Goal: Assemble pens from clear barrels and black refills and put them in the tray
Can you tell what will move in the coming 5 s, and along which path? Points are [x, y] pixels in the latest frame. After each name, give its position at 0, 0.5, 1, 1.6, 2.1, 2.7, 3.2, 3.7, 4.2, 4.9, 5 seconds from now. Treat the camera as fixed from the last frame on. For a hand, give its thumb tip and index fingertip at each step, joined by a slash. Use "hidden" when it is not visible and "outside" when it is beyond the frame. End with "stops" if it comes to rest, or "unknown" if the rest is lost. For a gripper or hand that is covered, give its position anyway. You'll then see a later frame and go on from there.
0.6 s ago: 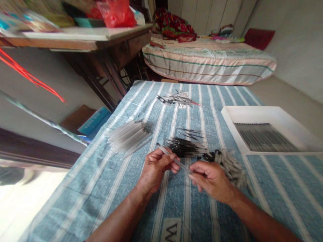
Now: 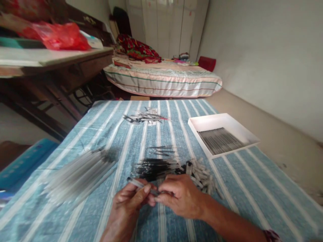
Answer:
clear pen barrel: [145, 188] [206, 136] [207, 142] hidden hidden hidden hidden hidden hidden hidden hidden
clear pen barrel: hidden hidden hidden hidden [97, 184] [99, 184] [122, 197] [139, 203] [138, 198] [144, 207] [144, 208]
black pen refill: hidden hidden hidden hidden hidden [160, 177] [159, 178] [157, 186] hidden hidden hidden
left hand: [152, 186]/[152, 190] [155, 184]/[154, 184] [158, 188]/[157, 188] [152, 187]/[152, 184] [104, 184]/[107, 179] [112, 184]/[115, 185] [136, 189]/[141, 189] [149, 196]/[155, 196] [150, 193]/[151, 186] [158, 201]/[161, 197] [158, 202]/[161, 199]
right hand: [157, 198]/[160, 206] [208, 141]/[207, 144] [208, 143]/[210, 146] [194, 152]/[196, 157] [172, 178]/[172, 183] [173, 173]/[174, 178] [177, 171]/[175, 176] [171, 183]/[165, 184] [176, 188]/[177, 194] [165, 188]/[165, 187] [165, 188]/[165, 187]

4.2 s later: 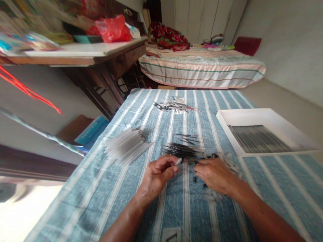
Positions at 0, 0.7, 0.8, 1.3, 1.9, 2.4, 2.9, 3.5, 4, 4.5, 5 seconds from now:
clear pen barrel: [168, 169] [174, 178] [173, 178] [174, 179] [176, 181] [176, 181] [176, 182] [177, 182] [178, 180] [181, 178] [172, 170]
left hand: [178, 168]/[179, 163] [186, 176]/[188, 174] [186, 177]/[188, 175] [186, 178]/[188, 177] [185, 181]/[187, 183] [184, 181]/[188, 182] [185, 182]/[189, 184] [186, 182]/[189, 184] [187, 182]/[190, 181] [184, 178]/[184, 182] [179, 165]/[173, 166]
right hand: [199, 171]/[199, 177] [193, 167]/[192, 166] [192, 167]/[191, 167] [190, 169]/[189, 169] [191, 173]/[190, 177] [189, 174]/[192, 179] [188, 174]/[197, 184] [189, 173]/[198, 184] [190, 171]/[199, 183] [193, 165]/[203, 178] [211, 172]/[212, 176]

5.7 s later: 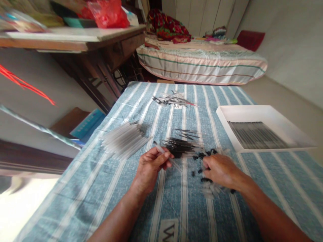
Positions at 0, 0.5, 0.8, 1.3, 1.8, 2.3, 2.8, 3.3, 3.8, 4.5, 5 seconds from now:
clear pen barrel: [167, 156] [171, 158] [172, 159] [167, 157] [179, 152] [240, 129] [238, 134] hidden hidden hidden hidden
clear pen barrel: [138, 147] [138, 147] [138, 147] [138, 147] [138, 147] [138, 147] [138, 147] [138, 147] [136, 150] [148, 156] [151, 159]
translucent pen cap: hidden [192, 171] [188, 168] [182, 164] hidden hidden hidden hidden hidden hidden hidden
left hand: [170, 153]/[169, 154] [168, 152]/[167, 153] [171, 154]/[170, 155] [171, 154]/[168, 155] [181, 158]/[179, 155] [179, 156]/[175, 154] [177, 156]/[176, 156] [149, 146]/[149, 145] [144, 147]/[144, 151] [158, 153]/[163, 151] [162, 154]/[166, 154]
right hand: [207, 170]/[208, 171] [193, 174]/[193, 179] [189, 171]/[190, 179] [186, 166]/[188, 176] [192, 156]/[194, 162] [243, 134]/[241, 136] [241, 135]/[242, 140] [245, 135]/[246, 140] [208, 147]/[207, 151] [195, 158]/[193, 162] [202, 151]/[197, 154]

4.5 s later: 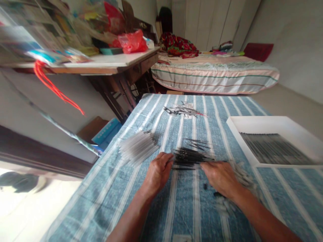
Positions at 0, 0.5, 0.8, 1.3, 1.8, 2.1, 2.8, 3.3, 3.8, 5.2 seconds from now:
clear pen barrel: [163, 163] [166, 167] [166, 167] [170, 172] [180, 175] [178, 174] [183, 180] [185, 183] stops
black pen refill: [192, 163] [192, 161] [192, 161] [193, 165] [196, 170] hidden hidden hidden hidden hidden
left hand: [172, 160]/[175, 159] [175, 162]/[179, 163] [175, 163]/[180, 164] [180, 169]/[185, 171] [190, 174]/[191, 173] [188, 173]/[189, 169] [196, 183]/[197, 181] [197, 185]/[199, 185] [196, 186]/[199, 188] [196, 185]/[199, 188]
right hand: [208, 168]/[205, 172] [215, 162]/[209, 165] [216, 162]/[210, 165] [216, 164]/[208, 164] [206, 176]/[203, 176] [206, 188]/[209, 190] [204, 179]/[202, 177] [203, 181]/[202, 183] [201, 182]/[199, 186] [199, 181]/[207, 191]

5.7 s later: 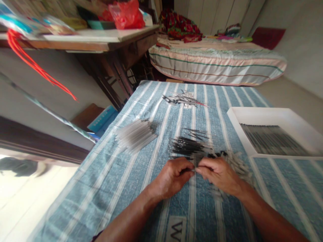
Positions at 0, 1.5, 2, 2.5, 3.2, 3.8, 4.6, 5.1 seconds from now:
clear pen barrel: [182, 173] [176, 161] [177, 159] [177, 158] [174, 155] [175, 154] [178, 155] [180, 155]
translucent pen cap: hidden hidden hidden [214, 172] [201, 174] [201, 168] [197, 167] [198, 166]
left hand: [192, 173]/[195, 176] [183, 155]/[178, 158] [182, 152]/[178, 154] [181, 150]/[177, 153] [174, 146]/[171, 149] [175, 146]/[171, 149] [176, 147]/[173, 150] [177, 148]/[176, 150]
right hand: [197, 169]/[202, 178] [216, 162]/[217, 166] [216, 168]/[215, 172] [218, 173]/[216, 175] [201, 177]/[202, 175] [203, 173]/[203, 171] [200, 174]/[201, 171] [201, 168]/[195, 167]

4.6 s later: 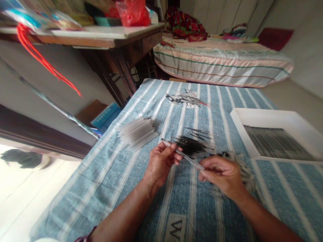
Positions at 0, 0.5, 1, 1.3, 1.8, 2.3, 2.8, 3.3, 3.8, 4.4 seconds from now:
clear pen barrel: [180, 153] [182, 154] [182, 155] [182, 155] [181, 153] [230, 137] [259, 139] [256, 140] hidden hidden
left hand: [178, 145]/[175, 148] [179, 146]/[178, 148] [180, 148]/[178, 151] [180, 148]/[180, 152] [181, 147]/[179, 151] [187, 149]/[185, 149] [179, 145]/[176, 145] [176, 144]/[173, 143] [150, 139]/[152, 139] [154, 143]/[155, 145]
right hand: [202, 173]/[202, 170] [202, 168]/[197, 166] [201, 167]/[197, 168] [200, 167]/[197, 168] [196, 165]/[193, 165] [232, 139]/[228, 142] [263, 139]/[261, 142] [262, 140]/[262, 148] [262, 141]/[264, 148] [199, 157]/[196, 159]

